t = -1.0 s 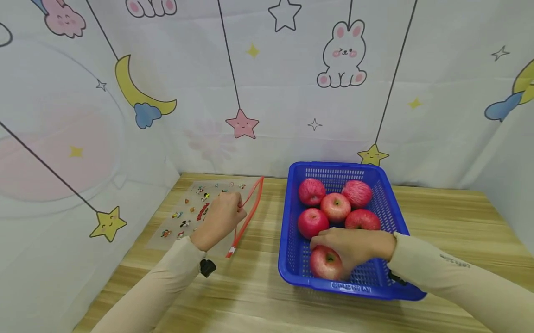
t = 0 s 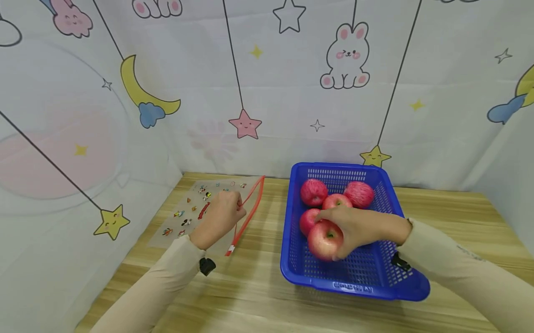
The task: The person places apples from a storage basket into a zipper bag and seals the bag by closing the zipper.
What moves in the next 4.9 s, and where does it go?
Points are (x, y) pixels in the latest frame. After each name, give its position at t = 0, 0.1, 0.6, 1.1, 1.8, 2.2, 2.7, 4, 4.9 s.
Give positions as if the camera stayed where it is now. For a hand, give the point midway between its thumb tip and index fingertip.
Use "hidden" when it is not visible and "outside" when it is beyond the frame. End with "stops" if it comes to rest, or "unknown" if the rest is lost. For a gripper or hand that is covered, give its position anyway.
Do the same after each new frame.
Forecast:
clear zipper bag with red zipper: (207, 214) (207, 214) (207, 212) (209, 213) (214, 211) (218, 210) (220, 209) (248, 205) (247, 203)
pale red apple: (325, 240) (325, 235) (319, 213) (308, 201) (283, 193) (272, 193) (268, 191) (244, 209) (244, 209)
left hand: (235, 209) (235, 209) (235, 208) (236, 206) (238, 203) (238, 201) (239, 196) (237, 181) (235, 178)
right hand: (319, 238) (318, 233) (313, 212) (301, 201) (278, 193) (267, 194) (265, 192) (273, 187) (304, 208)

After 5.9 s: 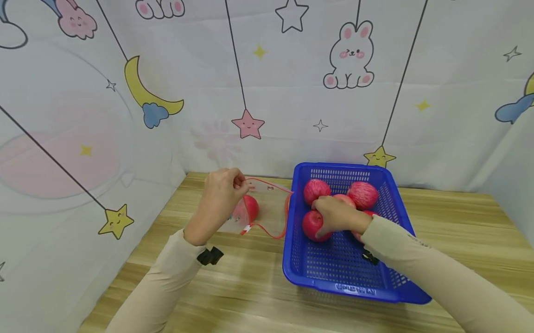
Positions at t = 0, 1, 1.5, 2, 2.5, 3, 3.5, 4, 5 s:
clear zipper bag with red zipper: (251, 206) (252, 208) (252, 208) (252, 209) (252, 209) (249, 209) (244, 215) stops
deep red apple: (317, 226) (317, 230) (318, 227) (315, 212) (305, 209) (280, 203) (257, 228) stops
right hand: (310, 223) (311, 230) (312, 226) (310, 212) (300, 205) (275, 199) (281, 193) (306, 190) (326, 200)

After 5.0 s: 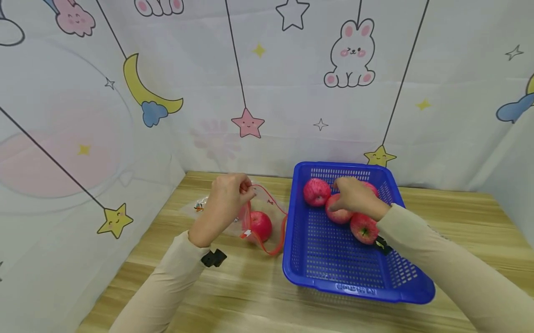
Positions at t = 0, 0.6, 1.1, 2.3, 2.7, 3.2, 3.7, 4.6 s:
clear zipper bag with red zipper: (244, 215) (243, 215) (241, 217) (241, 218) (241, 218) (239, 219) (237, 220) (234, 222)
pinkish red apple: (339, 209) (339, 209) (338, 211) (329, 204) (316, 201) (285, 206) (268, 212) (257, 215)
right hand: (326, 199) (332, 207) (329, 208) (320, 199) (308, 196) (282, 201) (265, 209) (254, 213)

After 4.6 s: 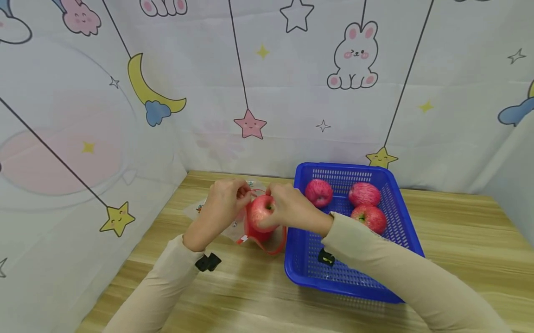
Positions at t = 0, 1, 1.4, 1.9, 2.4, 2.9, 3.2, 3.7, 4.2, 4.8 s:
pinkish red apple: (264, 214) (257, 209) (255, 207) (227, 226) stops
left hand: (245, 194) (241, 193) (239, 192) (235, 190) (232, 189) (234, 188) (235, 189) (238, 190) stops
right hand: (259, 212) (251, 209) (249, 208) (254, 203) (266, 199) (289, 190) (306, 189) (329, 194) (343, 202) (358, 215)

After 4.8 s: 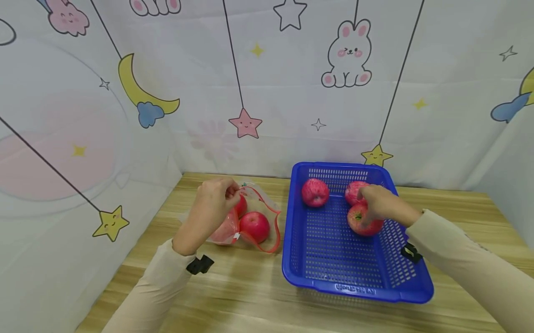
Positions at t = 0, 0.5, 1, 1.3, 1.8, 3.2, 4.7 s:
red-yellow apple with green stem: (365, 220) (364, 221) (364, 221) (364, 221) (364, 222) (338, 206) (272, 211)

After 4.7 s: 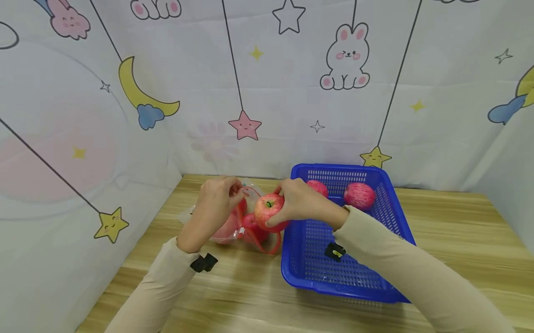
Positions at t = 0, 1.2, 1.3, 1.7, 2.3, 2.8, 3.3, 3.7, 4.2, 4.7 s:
red-yellow apple with green stem: (271, 212) (255, 213) (255, 211) (252, 205) (246, 202) stops
right hand: (265, 210) (254, 215) (255, 215) (251, 211) (246, 207) (252, 208) (275, 192) (294, 186) (303, 189) (303, 191)

